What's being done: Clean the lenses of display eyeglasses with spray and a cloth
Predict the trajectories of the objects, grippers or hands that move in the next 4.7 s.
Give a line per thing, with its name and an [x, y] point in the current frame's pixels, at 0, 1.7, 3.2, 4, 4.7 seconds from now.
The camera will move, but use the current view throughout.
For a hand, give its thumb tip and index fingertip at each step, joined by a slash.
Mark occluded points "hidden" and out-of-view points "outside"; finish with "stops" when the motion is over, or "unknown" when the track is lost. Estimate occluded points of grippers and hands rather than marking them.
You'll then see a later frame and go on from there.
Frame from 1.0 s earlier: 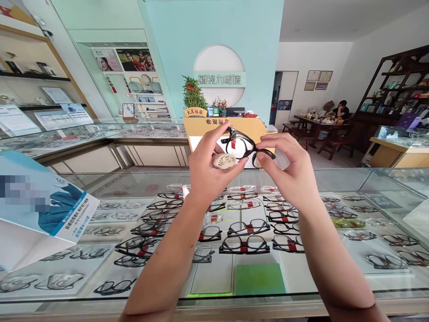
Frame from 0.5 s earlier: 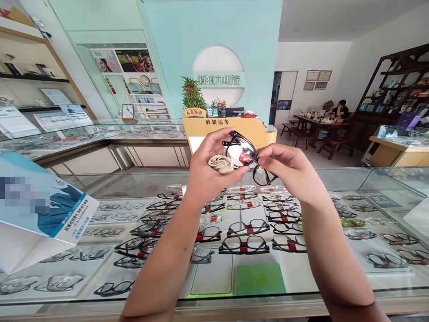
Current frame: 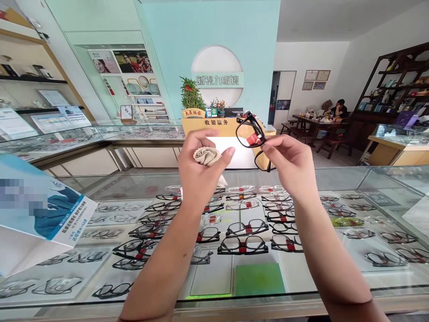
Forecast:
black-framed eyeglasses: [258, 143] [250, 216] stops
clear-framed eyeglasses: [241, 205] hidden [250, 154] [249, 181] [248, 188]
beige cleaning cloth: [207, 157] hidden [231, 167] [232, 193] [233, 202]
right hand: [262, 148]/[260, 151] [245, 150]/[282, 174] [253, 163]/[267, 176] [248, 188]/[252, 194] [246, 199]/[249, 203]

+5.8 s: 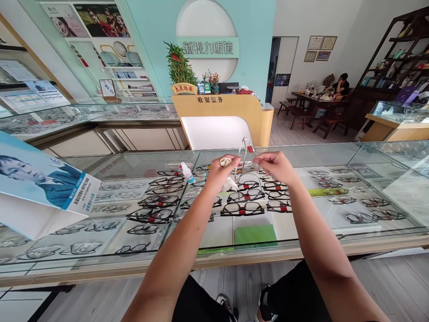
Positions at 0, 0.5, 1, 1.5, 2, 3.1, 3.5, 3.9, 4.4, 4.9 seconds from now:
clear-framed eyeglasses: [244, 157] [251, 154] [244, 150] [236, 147] [248, 150] [252, 153] stops
beige cleaning cloth: [227, 166] [231, 166] [229, 165] [222, 164] [231, 170] [207, 186] stops
small white spray bottle: [188, 174] [188, 174] [188, 174] [188, 174] [188, 174] hidden hidden [185, 155] [217, 156] [220, 157]
left hand: [243, 158]/[239, 162] [245, 161]/[242, 164] [241, 158]/[240, 160] [238, 154]/[234, 156] [246, 161]/[242, 161] [204, 162]/[194, 157] [206, 167]/[197, 169] [194, 157]/[194, 149] [216, 143]/[217, 139] [218, 143]/[225, 149]
right hand: [253, 160]/[252, 165] [258, 152]/[270, 141] [261, 163]/[262, 139] [249, 166]/[246, 152] [240, 168]/[238, 159] [242, 165]/[239, 158] [242, 165]/[239, 159] [242, 164]/[240, 157] [244, 161]/[241, 157] [245, 158]/[239, 158]

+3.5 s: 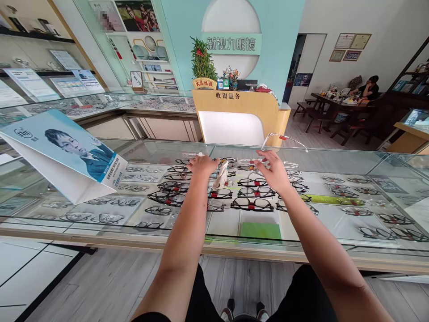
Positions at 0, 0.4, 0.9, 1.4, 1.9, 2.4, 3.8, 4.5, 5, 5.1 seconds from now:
clear-framed eyeglasses: [267, 149] [267, 149] [268, 147] [266, 148] [260, 151] [252, 154] [266, 150] stops
small white spray bottle: hidden [203, 145] [236, 147] [239, 149] [237, 152] [241, 155] [204, 146] [203, 156] [206, 159] [206, 159]
left hand: [219, 160]/[210, 160] [210, 148]/[210, 141] [234, 136]/[234, 132] [235, 137]/[241, 143] [221, 131]/[234, 154] [239, 145]/[240, 160] [209, 148]/[207, 151] [208, 165]/[204, 157] [224, 163]/[219, 162] [225, 169]/[220, 169]
right hand: [255, 161]/[253, 154] [256, 160]/[254, 153] [258, 157]/[255, 153] [260, 154]/[254, 153] [256, 157]/[247, 159] [252, 163]/[242, 165] [265, 151]/[255, 150] stops

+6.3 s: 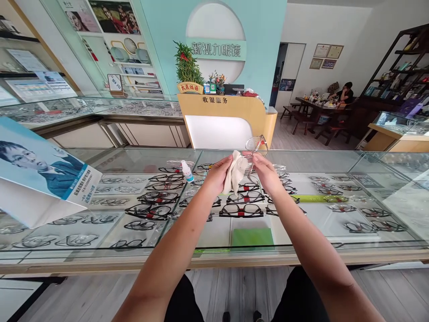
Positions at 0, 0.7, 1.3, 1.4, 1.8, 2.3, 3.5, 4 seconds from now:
left hand: [234, 155]/[236, 158] [239, 159]/[240, 162] [236, 155]/[236, 162] [237, 155]/[235, 163] [241, 159]/[242, 164] [247, 170]/[248, 167] [249, 175]/[247, 166] [251, 174]/[249, 166]

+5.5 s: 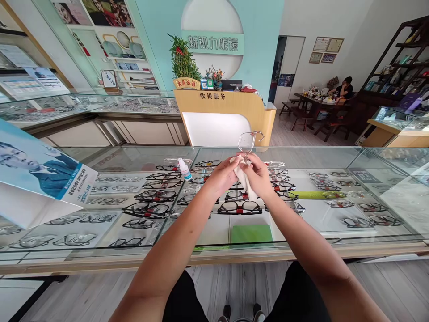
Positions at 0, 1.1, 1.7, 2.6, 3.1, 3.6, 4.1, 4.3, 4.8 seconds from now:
clear-framed eyeglasses: [245, 153] [253, 152] [244, 154] [260, 147] [258, 150] [248, 154] stops
beige cleaning cloth: [244, 176] [245, 170] [232, 169] [243, 163] [237, 160] [241, 167] stops
left hand: [241, 159]/[243, 159] [246, 162]/[248, 160] [230, 151]/[230, 154] [240, 160]/[241, 160] [232, 156]/[234, 154] [234, 158]/[233, 165] [248, 167]/[240, 162] [248, 167]/[246, 165] [249, 169]/[249, 161]
right hand: [240, 163]/[235, 157] [250, 156]/[240, 156] [243, 160]/[233, 160] [261, 148]/[251, 147] [258, 147]/[249, 151] [247, 154]/[240, 157] stops

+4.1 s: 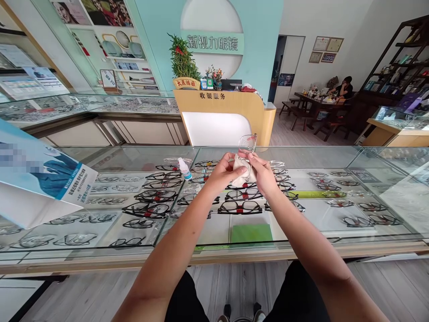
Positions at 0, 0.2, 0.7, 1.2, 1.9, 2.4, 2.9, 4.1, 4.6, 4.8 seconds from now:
clear-framed eyeglasses: [246, 153] [246, 153] [247, 153] [245, 153] [245, 153] [245, 153] [238, 157] [235, 161] [235, 164] [235, 165]
beige cleaning cloth: [241, 170] [240, 170] [240, 167] [239, 169] [241, 168] [242, 171] [234, 160] stops
left hand: [248, 167]/[240, 162] [248, 167]/[246, 164] [249, 168]/[249, 161] [247, 162]/[244, 163] [253, 173]/[250, 162] [241, 158]/[242, 166] [226, 149]/[234, 152] [239, 156]/[236, 158] [232, 151]/[230, 165] [238, 156]/[232, 163]
right hand: [248, 154]/[238, 157] [248, 154]/[239, 155] [247, 155]/[237, 155] [245, 157]/[231, 158] [249, 152]/[239, 155] [246, 156]/[236, 158] [242, 160]/[235, 166] [238, 165]/[231, 175] [233, 171]/[230, 181] [233, 170]/[231, 180]

